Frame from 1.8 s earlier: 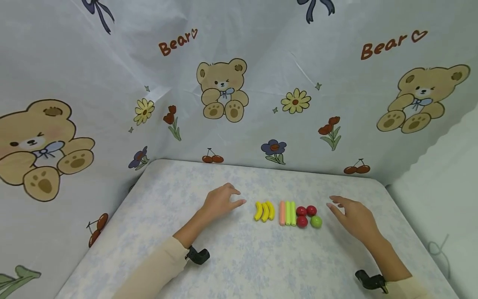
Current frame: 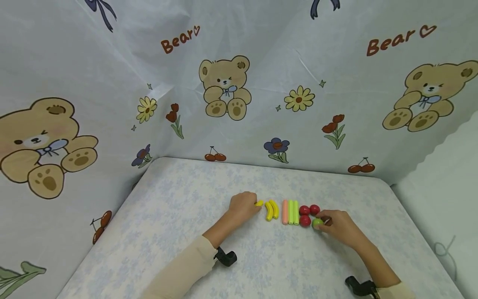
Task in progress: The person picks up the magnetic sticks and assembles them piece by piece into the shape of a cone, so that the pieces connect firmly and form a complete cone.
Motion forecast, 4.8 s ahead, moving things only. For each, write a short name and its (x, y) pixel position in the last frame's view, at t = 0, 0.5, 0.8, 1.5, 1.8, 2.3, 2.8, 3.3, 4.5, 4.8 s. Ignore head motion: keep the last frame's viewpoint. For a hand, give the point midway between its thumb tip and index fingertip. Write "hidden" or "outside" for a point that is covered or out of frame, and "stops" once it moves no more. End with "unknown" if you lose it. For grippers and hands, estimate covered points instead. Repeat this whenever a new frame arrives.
curved yellow magnetic stick: (258, 204) (249, 216) (246, 222) (250, 234) (251, 236) (252, 241) (250, 248) (250, 251) stops
green magnetic ball: (317, 223) (312, 227) (299, 231) (271, 226) (268, 226) (266, 230) (264, 236) (260, 236) stops
left hand: (261, 209) (256, 216) (253, 221) (257, 232) (257, 234) (260, 237) (259, 242) (259, 240) stops
right hand: (319, 226) (314, 229) (302, 232) (274, 228) (271, 228) (269, 232) (265, 237) (264, 237) (279, 205) (276, 204)

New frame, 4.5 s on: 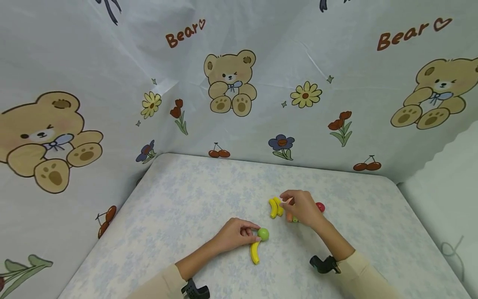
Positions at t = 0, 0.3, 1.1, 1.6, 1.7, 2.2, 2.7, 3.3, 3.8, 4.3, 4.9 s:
curved yellow magnetic stick: (254, 252) (254, 252) (254, 252) (254, 252) (254, 251) (254, 251) (254, 251) (257, 252) (257, 253) (262, 258) (269, 262)
curved yellow magnetic stick: (280, 206) (279, 206) (279, 207) (281, 206) (281, 208) (280, 229) (280, 242) (274, 233) (275, 233) (272, 233) (264, 232)
green magnetic ball: (263, 234) (263, 234) (262, 234) (263, 234) (263, 234) (263, 233) (263, 234) (260, 232) (260, 232) (259, 238) (256, 247)
right hand: (284, 203) (281, 202) (279, 203) (280, 202) (280, 204) (278, 227) (276, 240) (273, 235) (280, 239) (281, 237) (273, 233)

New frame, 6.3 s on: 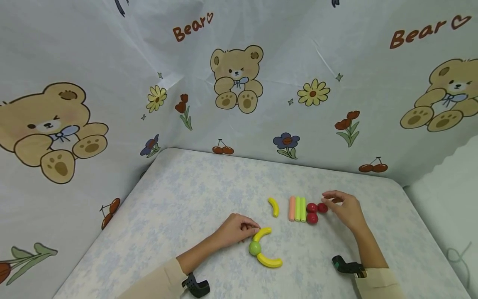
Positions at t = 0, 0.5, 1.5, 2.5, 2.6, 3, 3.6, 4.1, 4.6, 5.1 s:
red magnetic ball: (323, 208) (323, 207) (294, 213) (277, 229) (277, 229) (274, 227) (268, 228) stops
right hand: (327, 198) (324, 206) (296, 215) (279, 230) (279, 230) (277, 229) (275, 228) (281, 213) (276, 203) (274, 205)

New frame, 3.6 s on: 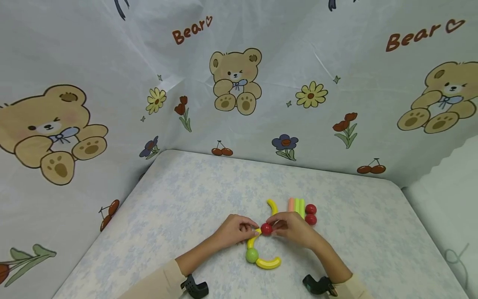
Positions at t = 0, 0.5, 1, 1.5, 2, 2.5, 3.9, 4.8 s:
curved yellow magnetic stick: (274, 207) (274, 207) (274, 208) (273, 208) (275, 213) (279, 223) (279, 229) (280, 231)
left hand: (262, 233) (262, 234) (261, 234) (261, 233) (261, 234) (261, 234) (260, 230) (282, 229)
right hand: (274, 229) (279, 213) (275, 204) (273, 206) (274, 210) (278, 224) (282, 232) (277, 268)

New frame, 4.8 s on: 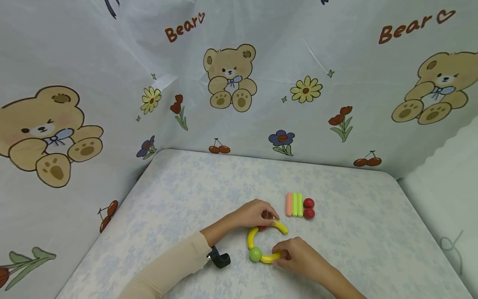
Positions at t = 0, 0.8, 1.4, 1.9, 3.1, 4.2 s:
curved yellow magnetic stick: (273, 258) (281, 253) (283, 245) stops
curved yellow magnetic stick: (251, 237) (255, 255) (259, 260) stops
curved yellow magnetic stick: (279, 226) (262, 223) (257, 227) stops
green magnetic ball: (255, 254) (271, 264) (279, 261) stops
red magnetic ball: (261, 228) (251, 235) (250, 242) stops
red magnetic ball: (308, 213) (308, 213) (308, 213) hidden (309, 212) (286, 214)
left hand: (280, 224) (265, 226) (261, 231) stops
right hand: (276, 263) (278, 252) (279, 248) (294, 219) (311, 216) (289, 216)

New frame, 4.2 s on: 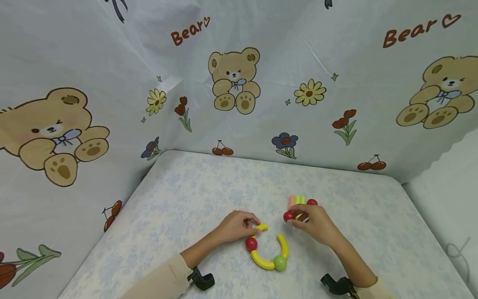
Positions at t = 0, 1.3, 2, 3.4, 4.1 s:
green magnetic ball: (280, 263) (280, 263) (282, 260) (285, 255) (285, 255)
red magnetic ball: (289, 217) (274, 227) stops
right hand: (292, 219) (281, 229) (287, 244) (299, 218) (308, 222)

